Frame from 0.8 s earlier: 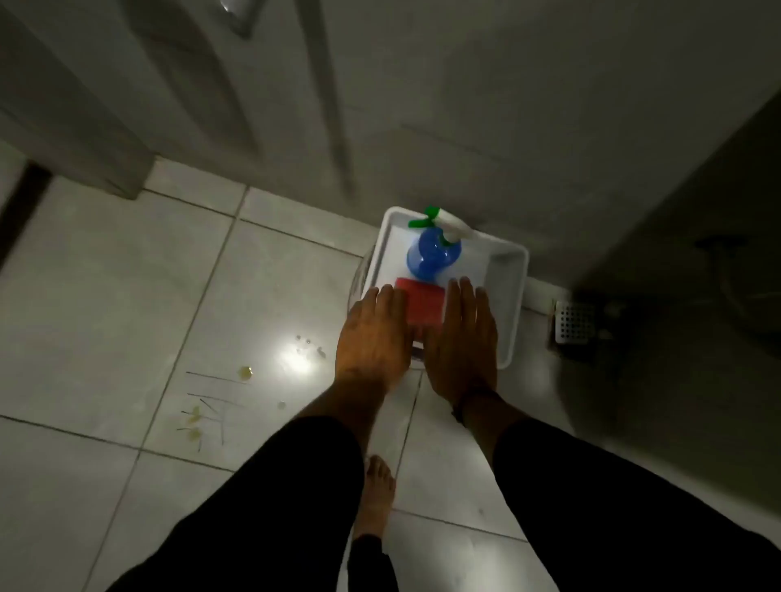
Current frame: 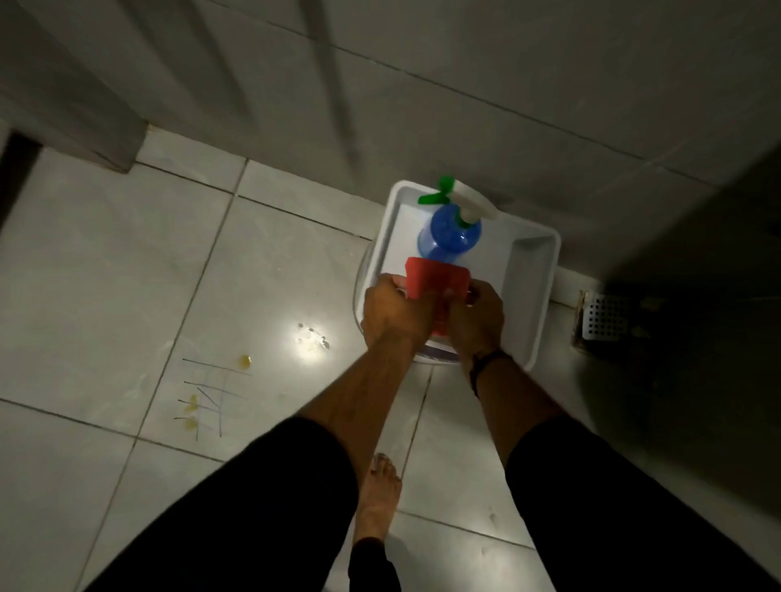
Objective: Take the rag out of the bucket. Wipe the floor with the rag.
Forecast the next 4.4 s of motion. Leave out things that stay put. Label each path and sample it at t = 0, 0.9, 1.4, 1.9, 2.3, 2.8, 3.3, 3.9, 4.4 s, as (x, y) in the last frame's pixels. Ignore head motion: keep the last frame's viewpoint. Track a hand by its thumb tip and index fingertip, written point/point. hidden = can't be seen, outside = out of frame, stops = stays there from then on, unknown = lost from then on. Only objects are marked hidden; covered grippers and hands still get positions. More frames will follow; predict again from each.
red folded rag: (437, 287) (199, 435) (182, 354) (179, 382) (188, 434) (205, 440) (220, 428) (262, 372) (231, 353)
left hand: (433, 285)/(415, 290) (149, 464)/(135, 458) (181, 461)/(147, 459) stops
right hand: (446, 294)/(453, 284) (188, 435)/(187, 420) (183, 371)/(178, 337) (175, 409)/(161, 374) (198, 454)/(177, 439) (204, 459)/(189, 442) (222, 437)/(203, 418) (248, 379)/(242, 353) (228, 371)/(220, 345)

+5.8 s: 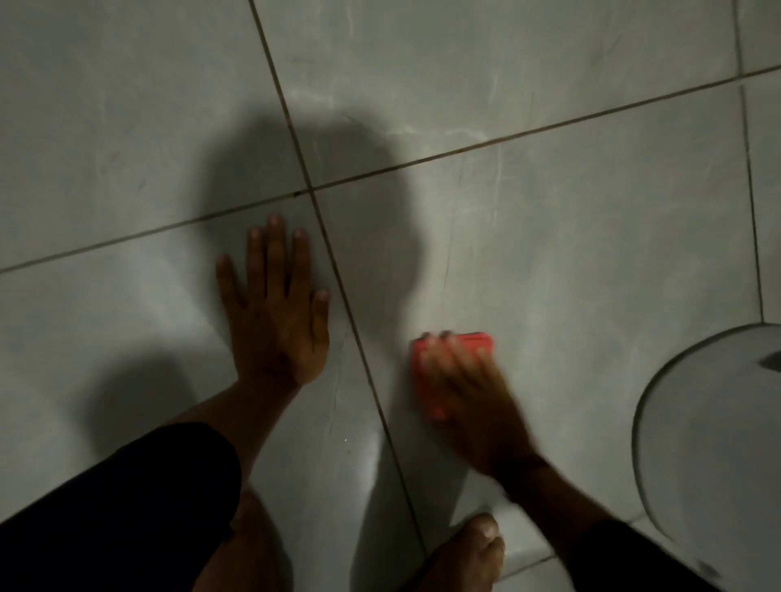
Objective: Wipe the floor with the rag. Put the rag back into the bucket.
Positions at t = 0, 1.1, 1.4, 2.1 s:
red folded rag: (450, 364) (421, 268) (587, 384) outside
left hand: (317, 289)/(289, 232) (326, 294)/(299, 236) (532, 298)/(567, 379) outside
right hand: (425, 392)/(423, 343) (434, 276)/(425, 252) (714, 364)/(600, 330) outside

